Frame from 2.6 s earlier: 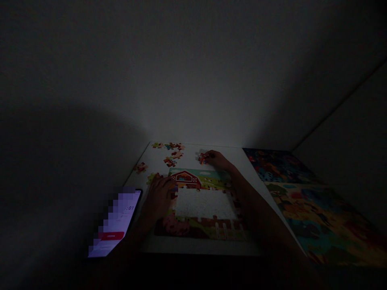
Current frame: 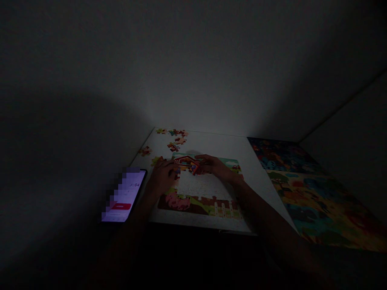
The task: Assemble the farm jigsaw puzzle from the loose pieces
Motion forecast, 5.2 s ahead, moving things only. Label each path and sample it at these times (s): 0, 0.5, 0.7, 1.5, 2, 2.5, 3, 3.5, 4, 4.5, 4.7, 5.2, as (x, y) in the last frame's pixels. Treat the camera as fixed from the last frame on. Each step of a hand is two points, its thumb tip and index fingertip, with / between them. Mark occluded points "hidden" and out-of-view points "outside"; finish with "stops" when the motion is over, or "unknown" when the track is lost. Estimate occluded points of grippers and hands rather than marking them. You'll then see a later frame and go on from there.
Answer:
red barn puzzle piece: (197, 167) (198, 168) (194, 168) (185, 172) (183, 172) (183, 172) (184, 173) stops
right hand: (200, 170)/(195, 159) (195, 168)/(200, 162) (192, 171)/(191, 160) (188, 174)/(182, 166) (185, 178)/(179, 167) (183, 183)/(179, 169) (183, 183)/(179, 170) (184, 182)/(177, 168) (192, 170)/(186, 168) (192, 172)/(184, 169) stops

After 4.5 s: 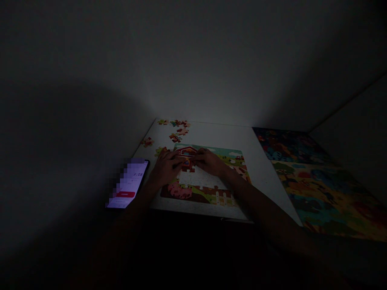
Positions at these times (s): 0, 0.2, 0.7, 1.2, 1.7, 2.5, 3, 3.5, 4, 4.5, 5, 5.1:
right hand: (194, 162)/(186, 159) (195, 162)/(186, 159) (194, 163)/(185, 162) (194, 160)/(189, 159) (191, 152)/(188, 153) (168, 145)/(164, 143) (168, 146)/(164, 144) (199, 143)/(195, 143) (216, 152)/(218, 143) (217, 151)/(219, 142) (191, 138)/(190, 134) (185, 138)/(184, 134)

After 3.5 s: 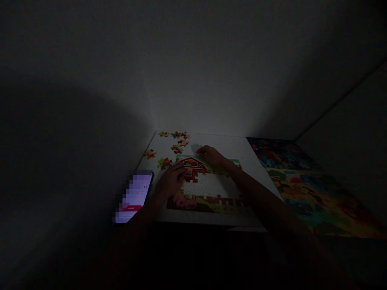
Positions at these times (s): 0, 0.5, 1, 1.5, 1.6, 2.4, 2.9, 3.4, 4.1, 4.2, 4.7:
cow and barn puzzle piece: (177, 149) (177, 149) (177, 149) (177, 149) (177, 149) (176, 149) (176, 149) (176, 148) (189, 148) (194, 149) (210, 155)
right hand: (200, 154)/(196, 153) (216, 162)/(217, 153) (217, 160)/(218, 152) (192, 149)/(190, 146) (186, 150)/(185, 146) (175, 153)/(181, 147) (173, 152)/(180, 144) (176, 154)/(176, 146) (192, 153)/(191, 146) (197, 154)/(196, 146) (212, 161)/(209, 149)

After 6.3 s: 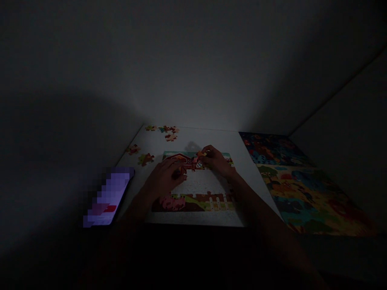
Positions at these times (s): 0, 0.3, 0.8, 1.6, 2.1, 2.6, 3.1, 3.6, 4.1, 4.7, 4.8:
cow and barn puzzle piece: (198, 160) (197, 162) (190, 170) (189, 172) (190, 173) (191, 174) (191, 175) (192, 174) (193, 174) stops
right hand: (200, 158)/(203, 153) (198, 161)/(195, 153) (193, 168)/(196, 164) (192, 172)/(194, 168) (191, 173)/(192, 171) (191, 173)/(190, 173) (191, 174)/(188, 173) (198, 170)/(194, 170) (199, 170)/(196, 170) (202, 160)/(201, 161) (206, 156)/(205, 157)

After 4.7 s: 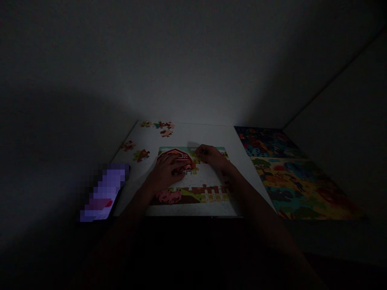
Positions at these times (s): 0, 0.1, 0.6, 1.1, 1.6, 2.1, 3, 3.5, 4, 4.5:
left hand: (183, 173)/(187, 165) (183, 173)/(187, 164) (183, 172)/(188, 164) (182, 172)/(188, 163) (186, 173)/(188, 162) (180, 155)/(180, 150) (167, 136)/(164, 131) (169, 133)/(166, 127) (176, 131)/(172, 126) (176, 132)/(176, 130)
right hand: (197, 154)/(196, 155) (201, 150)/(200, 151) (209, 146)/(206, 145) (207, 148)/(205, 146) stops

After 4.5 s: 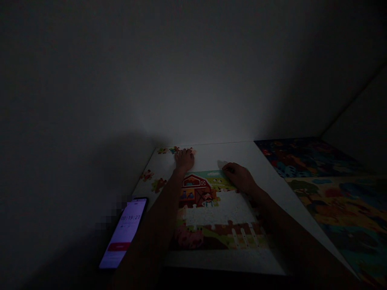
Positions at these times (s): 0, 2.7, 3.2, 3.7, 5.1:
orange, red and green puzzle piece: (147, 175) hidden hidden (152, 173) (206, 182)

